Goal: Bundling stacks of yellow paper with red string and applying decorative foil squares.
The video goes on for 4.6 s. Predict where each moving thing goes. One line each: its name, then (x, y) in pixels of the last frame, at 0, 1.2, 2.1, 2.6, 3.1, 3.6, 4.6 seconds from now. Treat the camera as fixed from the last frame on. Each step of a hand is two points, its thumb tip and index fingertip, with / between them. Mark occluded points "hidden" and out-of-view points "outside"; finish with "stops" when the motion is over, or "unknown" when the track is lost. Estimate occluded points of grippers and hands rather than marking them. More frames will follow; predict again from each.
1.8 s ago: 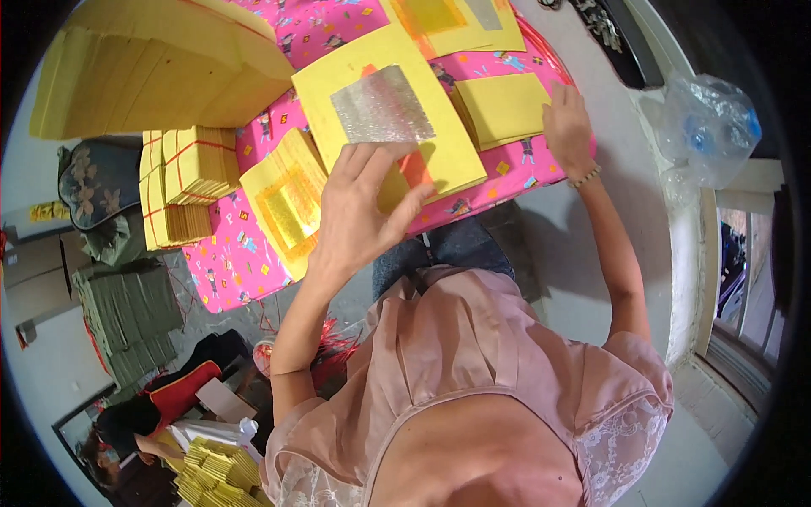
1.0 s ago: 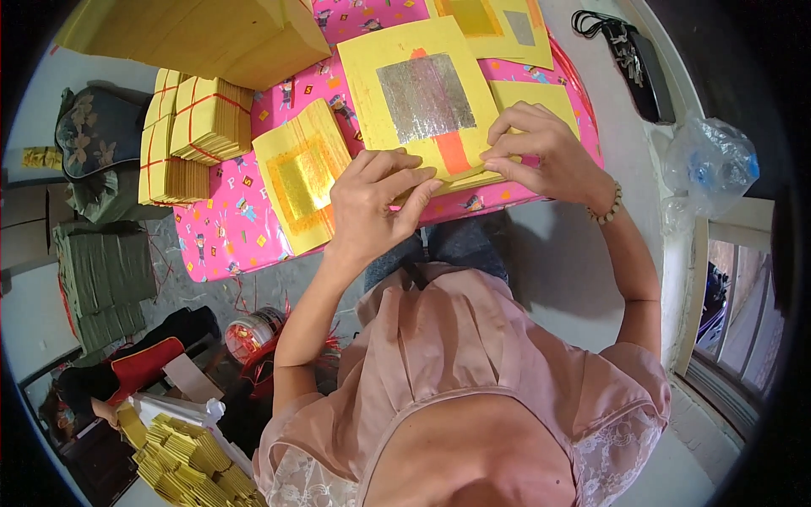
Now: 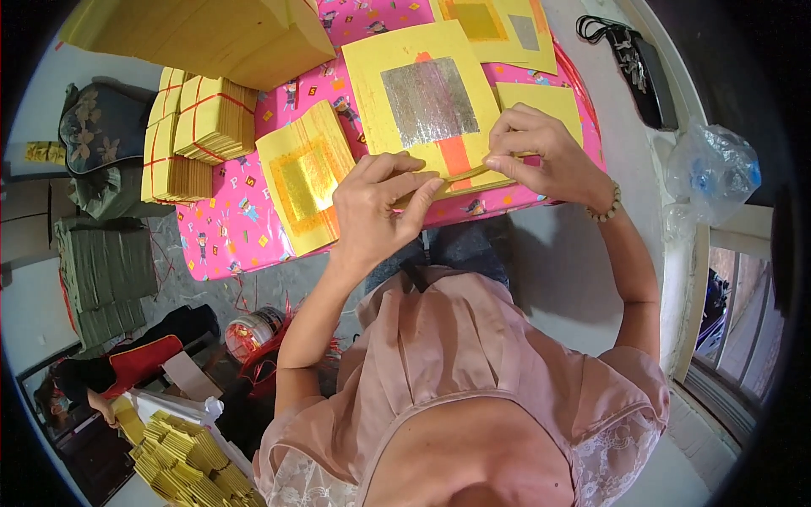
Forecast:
yellow paper sheets with silver foil: (430, 103) (415, 63) (415, 65) (408, 51) (409, 51) (408, 52) (509, 55)
left hand: (429, 184)/(427, 173) (452, 130)/(435, 64) (453, 129)/(437, 69) (449, 129)/(434, 72) (448, 134)/(434, 76) unknown
right hand: (497, 166)/(499, 157) (426, 30)/(431, 23) (407, 43)/(407, 34) (460, 129)/(445, 76) (456, 155)/(445, 89) (455, 149)/(439, 92) (546, 66)/(529, 62)

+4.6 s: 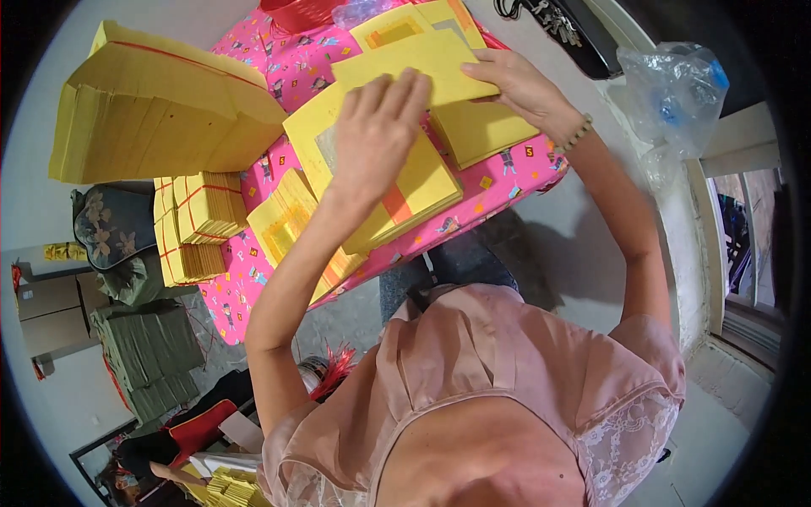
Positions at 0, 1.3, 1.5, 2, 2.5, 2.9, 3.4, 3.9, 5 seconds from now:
yellow paper sheets with silver foil: (418, 72) (481, 121) (498, 119) (481, 107) stops
yellow paper sheets with silver foil: (378, 171) (378, 171) (378, 171) (353, 153) (352, 155) (352, 156) (353, 155) (344, 153) (339, 112)
left hand: (406, 116)/(422, 80) (470, 161)/(463, 159) (482, 141)/(475, 133) (396, 231)/(379, 203) (390, 225)/(382, 214) (387, 220)/(380, 213) (387, 220)/(380, 213) (377, 210)/(371, 204) (388, 163)/(353, 112)
right hand: (460, 66)/(450, 66) (512, 122)/(508, 104) (517, 116)/(512, 104) (445, 201)/(433, 180) (433, 196)/(436, 183) (429, 192)/(432, 183) (431, 189)/(434, 181) (422, 187)/(413, 168) (335, 92)/(336, 82)

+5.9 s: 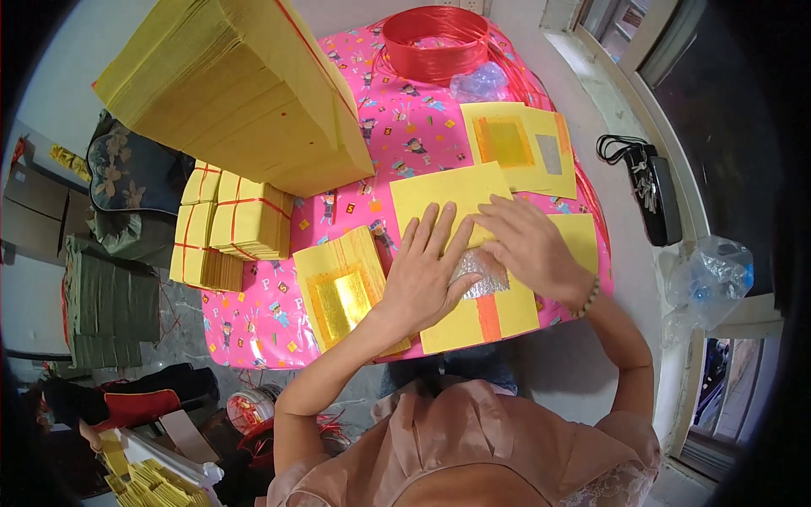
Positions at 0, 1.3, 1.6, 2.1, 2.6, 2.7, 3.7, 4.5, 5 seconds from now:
yellow paper sheets with silver foil: (452, 203) (458, 202) (482, 222) (557, 256) (558, 237) (551, 235) (544, 252) (559, 254) (559, 254)
yellow paper sheets with silver foil: (482, 275) (482, 275) (482, 275) (482, 275) (482, 275) (482, 275) (482, 275) (472, 263) (469, 258)
left hand: (477, 275)/(468, 219) (449, 234)/(466, 196) (472, 261)/(502, 223) (522, 255)/(562, 218) (556, 223)/(545, 200) (546, 223)/(537, 199) (534, 236)/(528, 215) (472, 335)/(463, 308) (467, 337)/(463, 317)
right hand: (487, 249)/(480, 218) (495, 242)/(495, 218) (535, 231)/(519, 208) (590, 280)/(590, 248) (589, 244)/(584, 233) (578, 243)/(575, 238) (523, 262)/(557, 228) (537, 303)/(535, 276) (519, 322)/(521, 311)

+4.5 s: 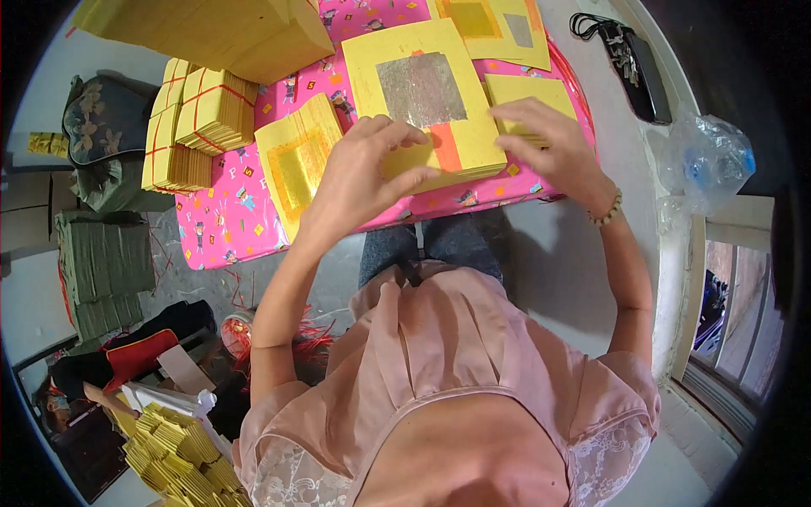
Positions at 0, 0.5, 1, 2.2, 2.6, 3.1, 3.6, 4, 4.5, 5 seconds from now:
yellow paper sheets with silver foil: (421, 91) (423, 91) (423, 90) (422, 91) (413, 71) (415, 61) (417, 66) (420, 71) (415, 66) (411, 62)
left hand: (429, 171)/(417, 143) (427, 181)/(420, 156) (427, 177)/(418, 154) (431, 170)/(428, 143) (417, 113)/(429, 76) (442, 118)/(431, 56) (441, 113)/(427, 53) unknown
right hand: (505, 143)/(500, 115) (486, 163)/(488, 152) (485, 154)/(488, 148) (484, 150)/(489, 141) (468, 82)/(465, 63) (434, 30)/(434, 20) (408, 32)/(407, 27) (405, 38)/(404, 34) (405, 40)/(401, 34) (410, 34)/(402, 20)

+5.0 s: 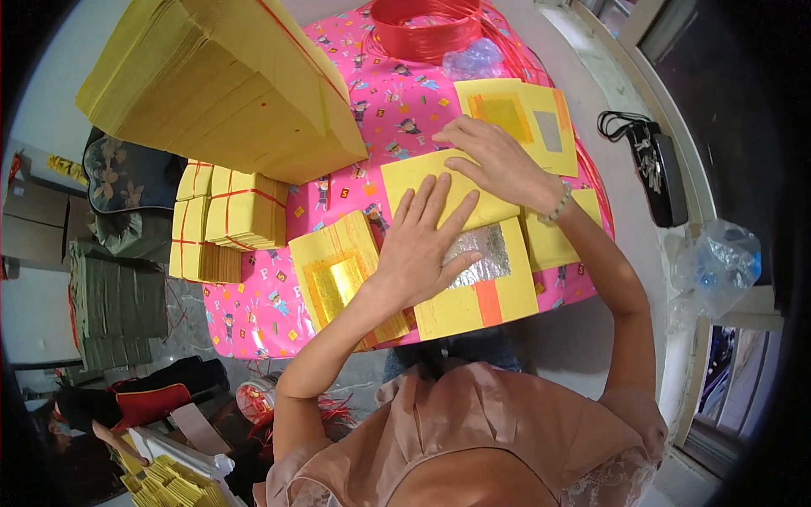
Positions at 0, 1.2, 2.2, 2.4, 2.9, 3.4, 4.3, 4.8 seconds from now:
yellow paper sheets with silver foil: (450, 190) (446, 183) (560, 197) (559, 210) (549, 224) (564, 241) stops
left hand: (478, 255)/(473, 195) (471, 252)/(465, 188) (543, 239)/(566, 206) (535, 247)/(556, 216) (525, 250)/(531, 234) (560, 248)/(569, 220) (366, 335)/(360, 318) (370, 337)/(362, 317)
right hand: (452, 164)/(444, 144) (484, 255)/(470, 219) (590, 202)/(587, 182) (585, 217)/(585, 199) (578, 228)/(589, 207) (591, 268)/(590, 262) (459, 464)/(464, 458) (457, 463)/(460, 456)

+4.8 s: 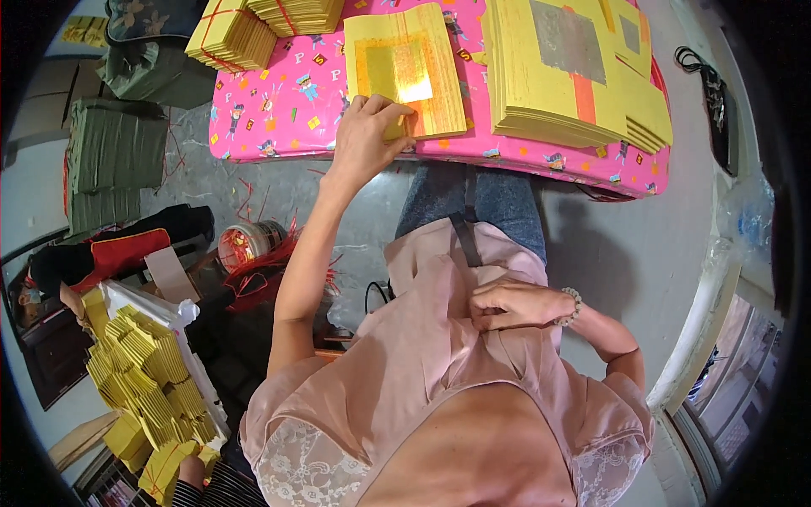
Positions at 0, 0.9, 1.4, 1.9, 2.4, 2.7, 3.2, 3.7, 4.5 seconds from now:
left hand: (408, 143)/(408, 113) (368, 366)/(373, 367) (200, 466)/(193, 463) (272, 433)/(268, 429) (340, 279)/(338, 277) (388, 138)/(377, 119) (405, 141)/(397, 130) (402, 135)/(393, 130) (410, 132)/(399, 95)
right hand: (476, 331)/(479, 324) (557, 352)/(562, 345) (553, 354)/(558, 351) (552, 342)/(557, 343) (462, 153)/(449, 132) (450, 129)/(449, 121) (451, 128)/(453, 123) (445, 123)/(452, 120) (449, 115)/(444, 104)

